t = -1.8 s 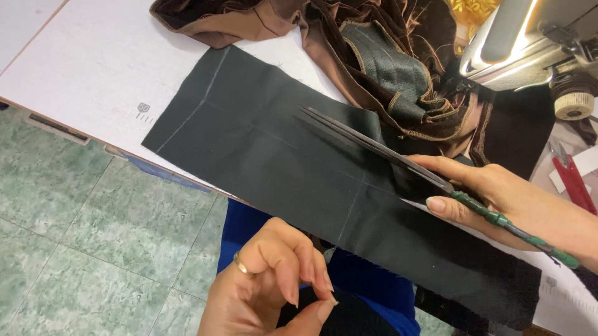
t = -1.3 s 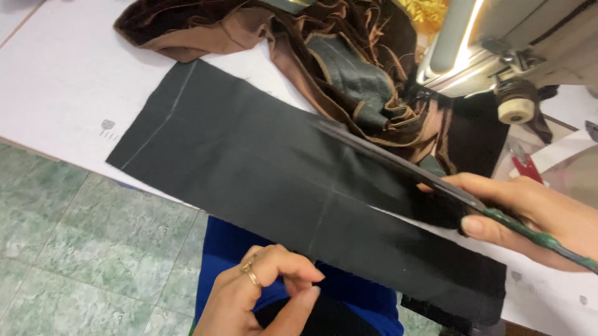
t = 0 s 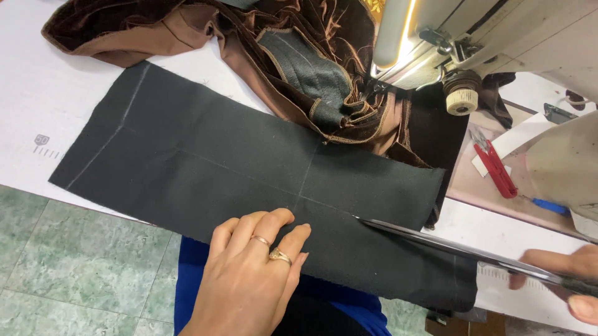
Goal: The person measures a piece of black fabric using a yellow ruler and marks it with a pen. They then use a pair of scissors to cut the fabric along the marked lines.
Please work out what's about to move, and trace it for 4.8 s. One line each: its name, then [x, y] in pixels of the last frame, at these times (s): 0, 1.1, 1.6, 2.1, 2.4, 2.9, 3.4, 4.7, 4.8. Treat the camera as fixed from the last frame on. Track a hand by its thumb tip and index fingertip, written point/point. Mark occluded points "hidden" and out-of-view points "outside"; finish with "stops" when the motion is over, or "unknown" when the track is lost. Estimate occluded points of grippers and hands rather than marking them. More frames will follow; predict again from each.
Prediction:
large scissors with green-wrapped handles: [528, 271] [459, 250] [464, 252] [460, 252] [460, 250] [463, 250] [465, 249] [448, 245] [452, 244]
right hand: [558, 300]/[520, 292] [468, 269]/[435, 269] [476, 268]/[436, 269] [468, 271]/[436, 272] [461, 270]/[439, 272] [453, 270]/[452, 274] [455, 271]/[476, 277] [443, 262]/[442, 275] [448, 261]/[445, 269]

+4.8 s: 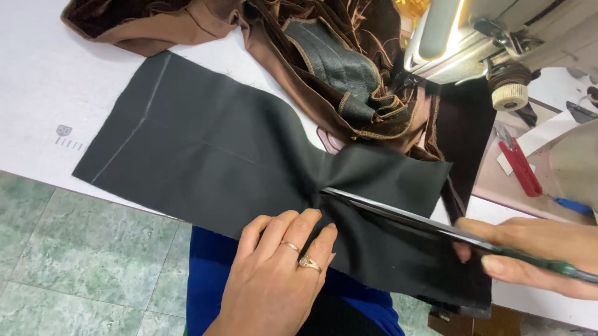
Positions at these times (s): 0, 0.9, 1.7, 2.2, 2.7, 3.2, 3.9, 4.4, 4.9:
large scissors with green-wrapped handles: [475, 243] [466, 244] [448, 228] [451, 226] [453, 226] [455, 225] [456, 225] [461, 229] [426, 217]
left hand: [327, 244]/[332, 228] [284, 247]/[312, 224] [316, 261]/[320, 246] [305, 263]/[320, 247] [308, 260]/[321, 246] [307, 264]/[321, 245] [306, 262]/[319, 245] [291, 248]/[288, 227] [267, 240]/[264, 214]
right hand: [473, 260]/[466, 268] [467, 263]/[454, 277] [452, 250]/[443, 261] [460, 250]/[447, 256] [455, 251]/[463, 261] [451, 249]/[474, 259] [455, 252]/[480, 256] [458, 247]/[474, 268] [416, 237]/[437, 247]

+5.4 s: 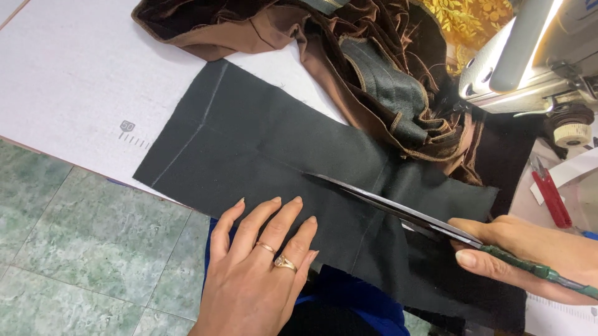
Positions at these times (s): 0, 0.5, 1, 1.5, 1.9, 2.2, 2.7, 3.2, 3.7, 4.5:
large scissors with green-wrapped handles: [462, 237] [464, 238] [469, 239] [440, 223] [436, 222] [436, 221] [437, 222] [422, 214] [412, 210] [416, 206]
black fabric piece with chalk lines: [342, 192] [342, 193] [342, 191] [339, 191] [335, 189] [334, 187] [333, 185] [331, 186] stops
left hand: [314, 246]/[315, 221] [313, 246]/[315, 223] [313, 246]/[314, 221] [307, 243]/[305, 216] [248, 209]/[240, 183] stops
right hand: [454, 259]/[474, 267] [457, 260]/[474, 268] [469, 257]/[482, 277] [428, 246]/[444, 251] [422, 240]/[450, 252] [422, 239]/[434, 255] [424, 239]/[447, 256] [408, 232]/[430, 246] [402, 229]/[426, 241] [402, 225]/[433, 235]

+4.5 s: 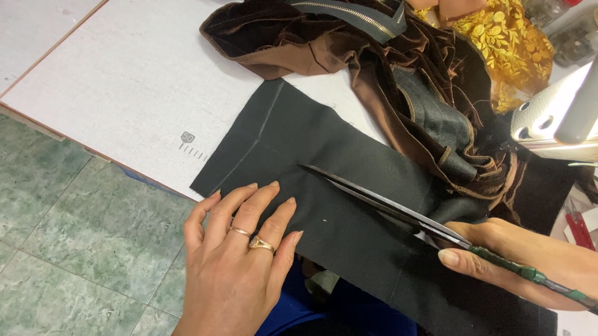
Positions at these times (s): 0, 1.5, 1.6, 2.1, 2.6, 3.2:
large scissors with green-wrapped handles: [455, 239] [427, 220] [417, 216] [414, 214] [398, 204] [390, 201]
black fabric piece with chalk lines: [384, 215] [379, 218] [379, 218] [376, 217] stops
left hand: [298, 226]/[292, 202] [299, 229]/[292, 204] [298, 229]/[293, 204] [299, 228]/[291, 203] [304, 232]/[265, 190] [305, 229]/[266, 189]
right hand: [441, 257]/[471, 271] [427, 245]/[409, 216] [411, 242]/[396, 209] [404, 241]/[395, 209] [397, 235]/[386, 207] [375, 217]/[379, 228]

